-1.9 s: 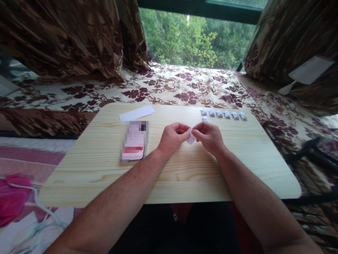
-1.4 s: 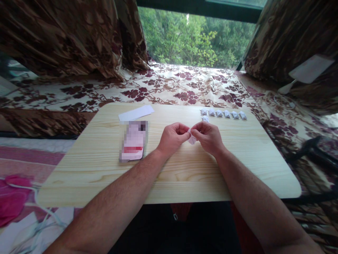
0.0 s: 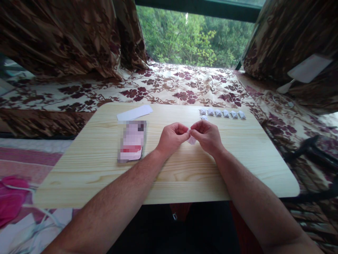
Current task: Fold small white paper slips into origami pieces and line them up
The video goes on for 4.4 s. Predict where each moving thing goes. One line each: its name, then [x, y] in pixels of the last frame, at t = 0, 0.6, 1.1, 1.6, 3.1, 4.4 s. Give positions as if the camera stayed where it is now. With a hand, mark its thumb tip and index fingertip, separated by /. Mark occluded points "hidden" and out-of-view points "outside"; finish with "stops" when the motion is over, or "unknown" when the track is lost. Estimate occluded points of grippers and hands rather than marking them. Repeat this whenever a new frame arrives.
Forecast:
small folded white paper slip: [191, 138] [190, 139] [188, 138] [188, 138] [189, 140] [186, 127]
left hand: [193, 135]/[189, 132] [189, 131]/[187, 134] [188, 130]/[186, 133] [188, 130]/[186, 133] [189, 131]/[187, 134] [187, 130]/[185, 122]

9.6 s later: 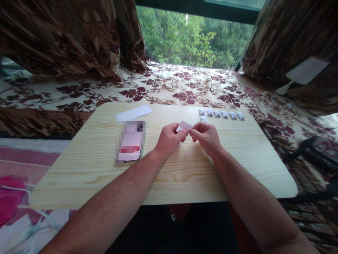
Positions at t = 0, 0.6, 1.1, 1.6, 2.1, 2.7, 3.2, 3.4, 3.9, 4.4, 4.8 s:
right hand: [189, 131]/[192, 133] [191, 131]/[193, 133] [191, 132]/[192, 133] [191, 131]/[193, 132] [190, 132]/[191, 134] [189, 133]/[191, 135] [190, 130]/[191, 123] [189, 131]/[190, 126] [188, 134]/[188, 129] [187, 135]/[188, 132] [189, 134]/[190, 133]

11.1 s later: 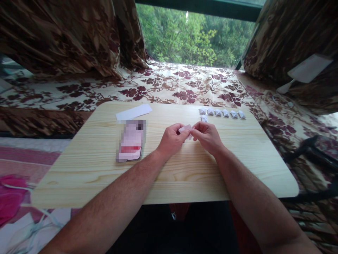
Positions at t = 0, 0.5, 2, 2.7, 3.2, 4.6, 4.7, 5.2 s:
left hand: [192, 130]/[189, 135] [192, 131]/[189, 135] [189, 129]/[184, 127] [192, 132]/[188, 135] [191, 132]/[187, 136] [193, 131]/[188, 132] stops

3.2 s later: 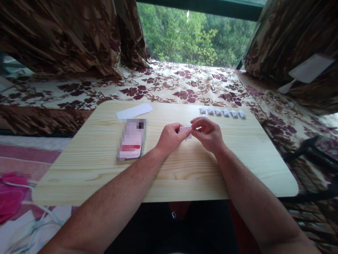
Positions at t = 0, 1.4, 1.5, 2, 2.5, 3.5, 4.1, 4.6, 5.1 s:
small folded white paper slip: [186, 131] [185, 126] stops
left hand: [192, 131]/[187, 135] [193, 130]/[188, 131] [192, 131]/[189, 133] [188, 131]/[188, 133] [189, 130]/[188, 132] [187, 127]/[186, 130] [188, 125]/[186, 131] [188, 126]/[187, 132] [189, 128]/[187, 133]
right hand: [191, 131]/[193, 129] [190, 130]/[192, 132] [191, 130]/[192, 132] [191, 131]/[189, 133] [191, 132]/[187, 134] [191, 130]/[191, 132] stops

